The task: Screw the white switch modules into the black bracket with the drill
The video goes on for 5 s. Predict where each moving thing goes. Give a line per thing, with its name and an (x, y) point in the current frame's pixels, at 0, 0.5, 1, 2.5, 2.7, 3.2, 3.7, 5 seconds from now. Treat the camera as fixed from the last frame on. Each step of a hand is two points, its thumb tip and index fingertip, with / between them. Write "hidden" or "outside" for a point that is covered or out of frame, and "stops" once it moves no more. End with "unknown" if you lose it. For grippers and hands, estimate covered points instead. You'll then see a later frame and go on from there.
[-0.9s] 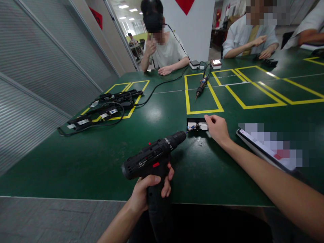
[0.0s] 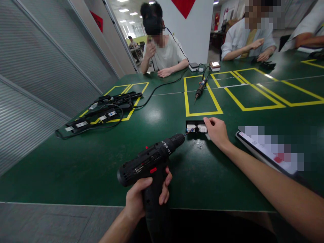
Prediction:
black cordless drill: (151, 167) (149, 174) (152, 177) (148, 172) (149, 171) (149, 170) stops
left hand: (153, 181)/(168, 173) (154, 193)/(172, 171) (155, 202)/(168, 177) (155, 190)/(166, 181) (156, 188)/(165, 179) stops
right hand: (207, 118)/(205, 125) (206, 118)/(205, 125) (206, 118)/(205, 125) (198, 127)/(194, 123) (196, 128)/(193, 126) (196, 128)/(193, 127) (197, 128)/(194, 127) (202, 129)/(192, 124)

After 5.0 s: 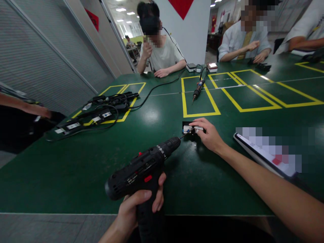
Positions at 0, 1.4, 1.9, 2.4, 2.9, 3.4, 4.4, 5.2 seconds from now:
right hand: (199, 130)/(189, 125) (194, 132)/(189, 125) stops

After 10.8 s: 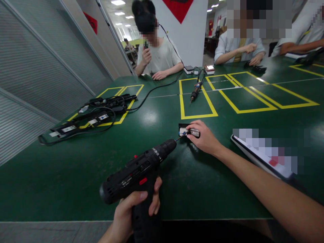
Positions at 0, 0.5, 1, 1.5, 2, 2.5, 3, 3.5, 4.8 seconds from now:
black cordless drill: (140, 177) (140, 176) (141, 176) (140, 176) (140, 177) (140, 177) (140, 177) (140, 177) (137, 186)
left hand: (148, 192)/(158, 190) (148, 193)/(158, 190) (148, 192)/(159, 188) (148, 193)/(159, 190) (148, 192)/(158, 190) (147, 194)/(159, 189) (148, 193)/(159, 189) (148, 192)/(158, 188) (144, 204)/(158, 195)

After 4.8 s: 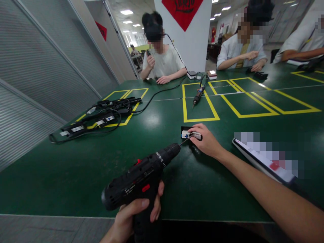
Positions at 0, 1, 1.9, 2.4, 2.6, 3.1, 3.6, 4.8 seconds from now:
black cordless drill: (143, 184) (144, 178) stops
left hand: (149, 200)/(162, 193) (147, 195)/(159, 191) (148, 191)/(158, 189) (148, 191)/(158, 189) (148, 191)/(158, 189) (148, 193)/(158, 190) (149, 191)/(159, 188) (148, 190)/(158, 190)

